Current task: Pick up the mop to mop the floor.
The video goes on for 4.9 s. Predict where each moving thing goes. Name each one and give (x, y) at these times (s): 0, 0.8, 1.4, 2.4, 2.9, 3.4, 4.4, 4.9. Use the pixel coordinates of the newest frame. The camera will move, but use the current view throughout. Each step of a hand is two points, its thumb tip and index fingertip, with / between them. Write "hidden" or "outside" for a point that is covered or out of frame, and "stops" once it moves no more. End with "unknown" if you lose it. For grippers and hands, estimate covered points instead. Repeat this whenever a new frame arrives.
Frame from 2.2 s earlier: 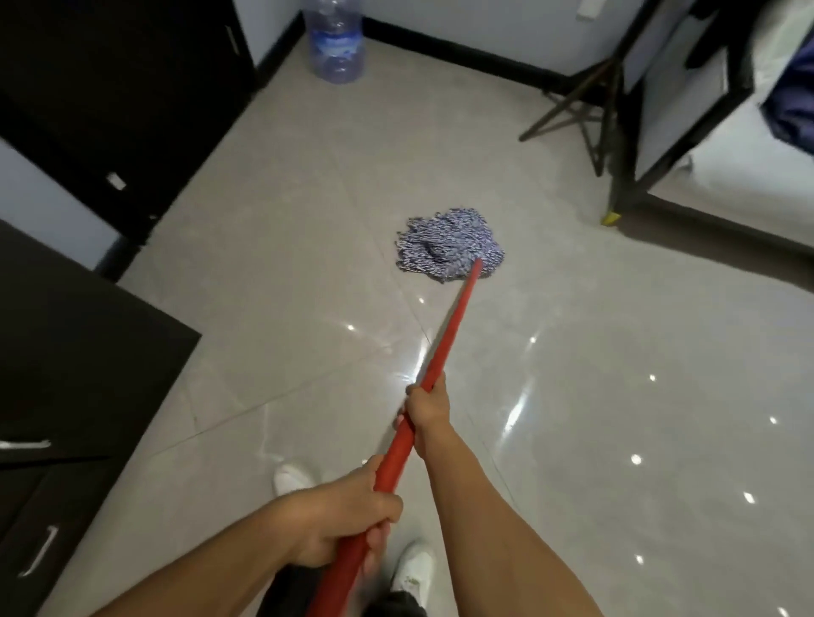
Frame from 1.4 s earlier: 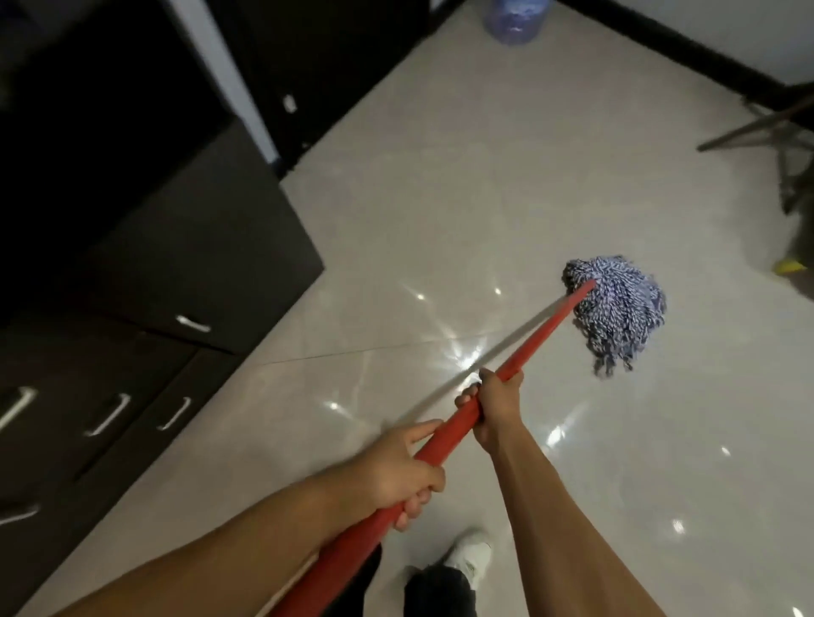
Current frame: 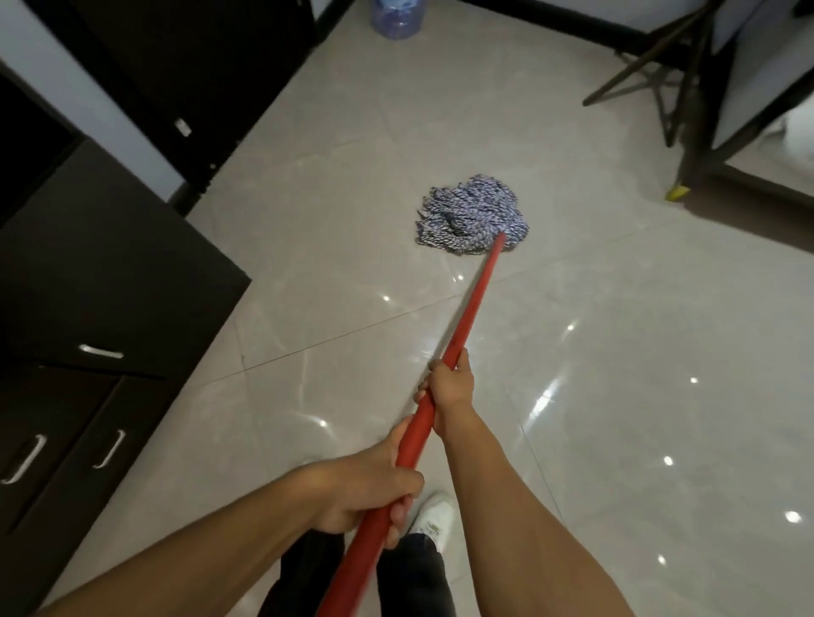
red-handled string mop: (471, 309) (421, 400) (139, 434) outside outside outside outside outside
left hand: (421, 492)/(430, 407) (300, 565)/(325, 484) outside/(95, 586) outside outside outside outside outside
right hand: (433, 374)/(440, 346) (383, 440)/(407, 417) (141, 514)/(181, 452) outside outside outside outside outside

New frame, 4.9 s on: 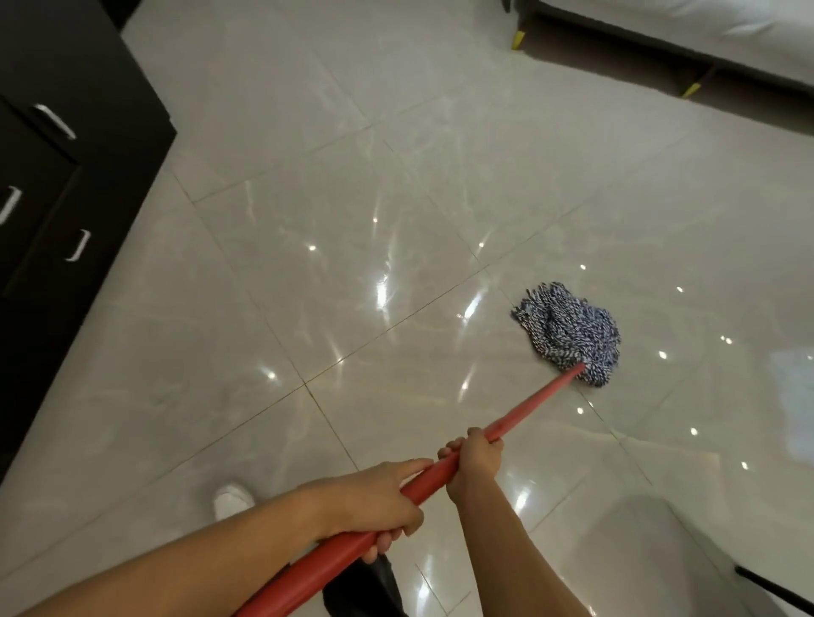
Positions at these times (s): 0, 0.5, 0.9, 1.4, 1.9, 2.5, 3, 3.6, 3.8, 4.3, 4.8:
red-handled string mop: (524, 408) (324, 377) (21, 441) (24, 517) (367, 599) outside outside outside outside outside outside
left hand: (412, 527)/(436, 456) (214, 544)/(243, 455) outside outside outside outside outside outside outside outside outside
right hand: (469, 438)/(473, 429) (308, 415)/(327, 392) (59, 506)/(80, 467) (66, 587)/(96, 524) outside/(345, 609) outside outside outside outside outside outside

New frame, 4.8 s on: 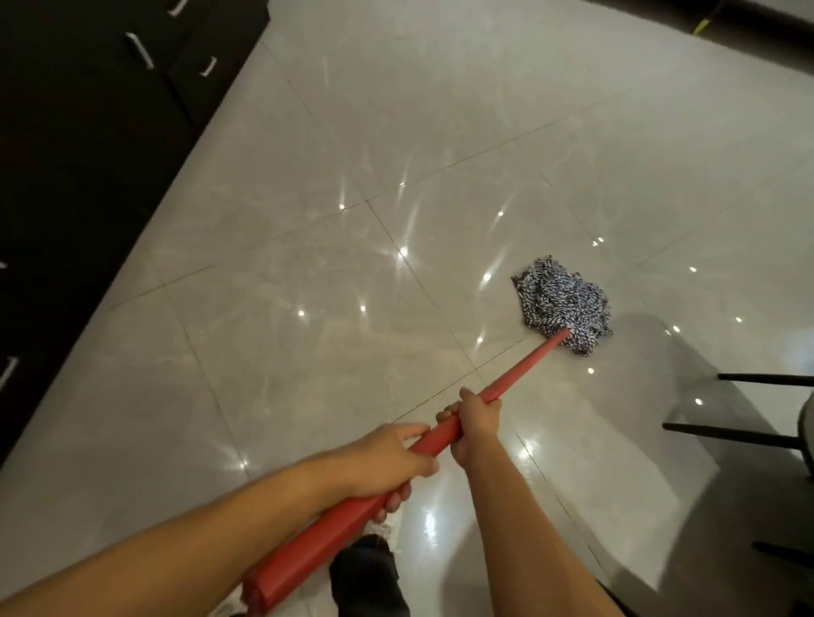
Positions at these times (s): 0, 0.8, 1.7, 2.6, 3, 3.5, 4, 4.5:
red-handled string mop: (513, 375) outside (331, 540) outside outside outside outside outside
left hand: (434, 464)/(430, 416) outside outside outside outside outside outside outside
right hand: (459, 398)/(474, 392) (19, 502)/(59, 444) (304, 612)/(332, 548) outside outside outside outside outside

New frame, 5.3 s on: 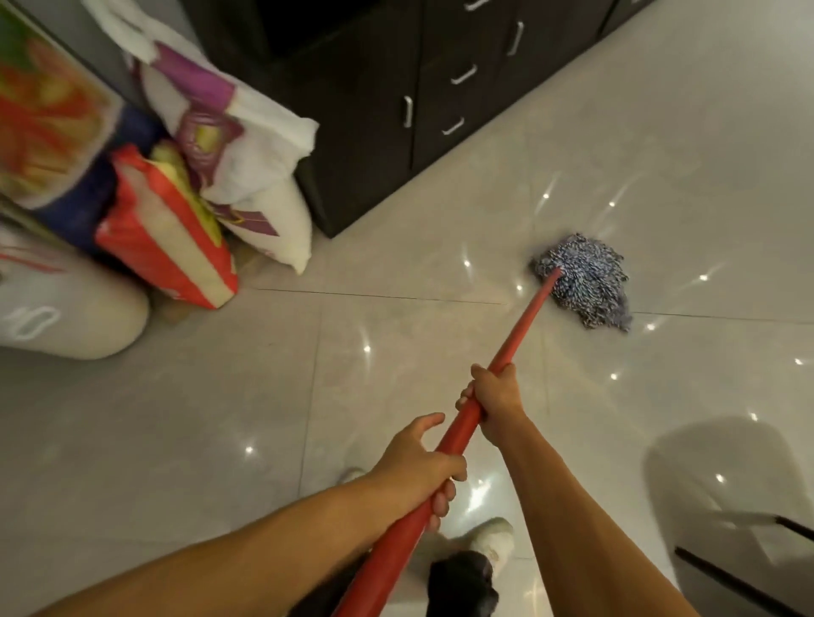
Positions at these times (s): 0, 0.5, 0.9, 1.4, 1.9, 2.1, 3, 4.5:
red-handled string mop: (518, 335) (349, 319) (498, 451) outside outside (404, 596) outside outside
left hand: (462, 470)/(449, 411) (339, 480)/(336, 434) outside outside outside outside outside outside
right hand: (473, 372)/(484, 364) (332, 387)/(346, 357) (460, 506)/(486, 466) outside outside (362, 611)/(382, 594) outside/(221, 616) outside

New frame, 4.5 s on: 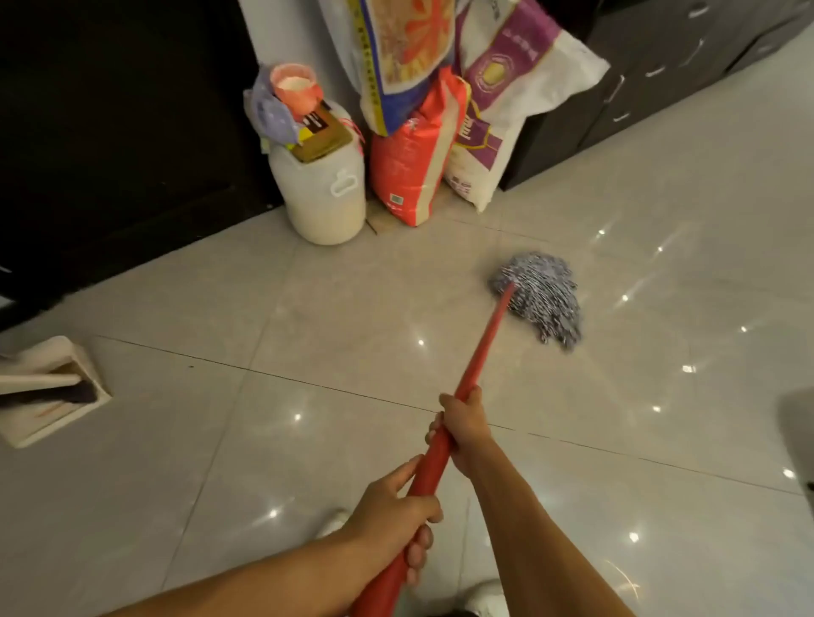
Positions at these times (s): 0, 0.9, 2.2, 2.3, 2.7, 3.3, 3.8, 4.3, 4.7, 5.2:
red-handled string mop: (482, 350) (529, 491) outside (302, 603) (81, 541) outside outside outside outside outside
left hand: (437, 515)/(428, 451) outside outside outside outside outside outside outside outside outside
right hand: (443, 403)/(451, 391) (477, 544)/(491, 506) outside (262, 616)/(278, 604) (58, 605)/(112, 552) outside outside outside outside outside

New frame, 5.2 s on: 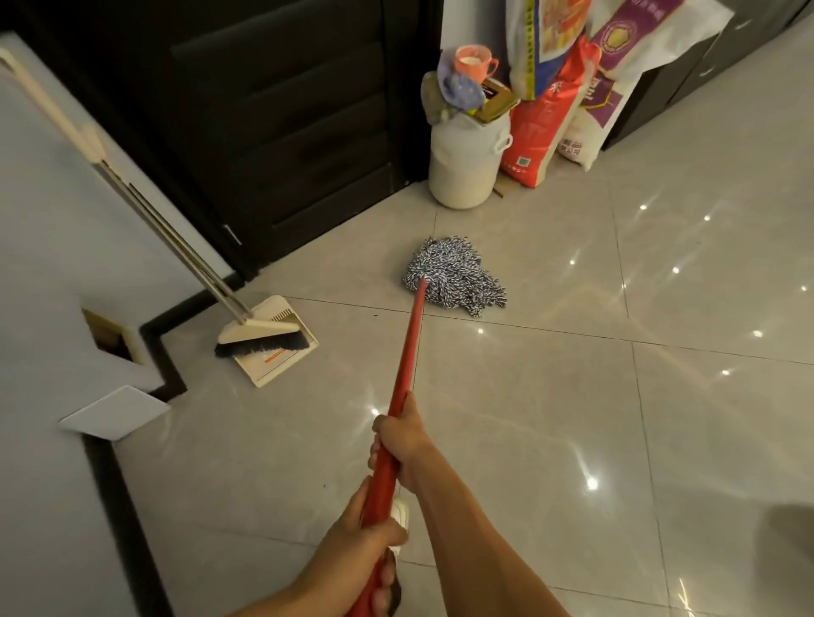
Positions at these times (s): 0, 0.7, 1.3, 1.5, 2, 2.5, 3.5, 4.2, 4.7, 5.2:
red-handled string mop: (408, 356) (632, 411) (604, 314) (634, 284) (753, 190) (813, 98) outside outside outside outside
left hand: (405, 536)/(388, 468) (613, 585)/(620, 501) (558, 414)/(541, 381) (603, 372)/(585, 344) (732, 245)/(727, 217) (794, 137)/(776, 126) outside outside outside outside
right hand: (377, 431)/(391, 398) (572, 456)/(578, 441) (555, 363)/(566, 350) (585, 336)/(599, 326) (697, 234)/(705, 235) (769, 141)/(768, 140) outside outside outside outside

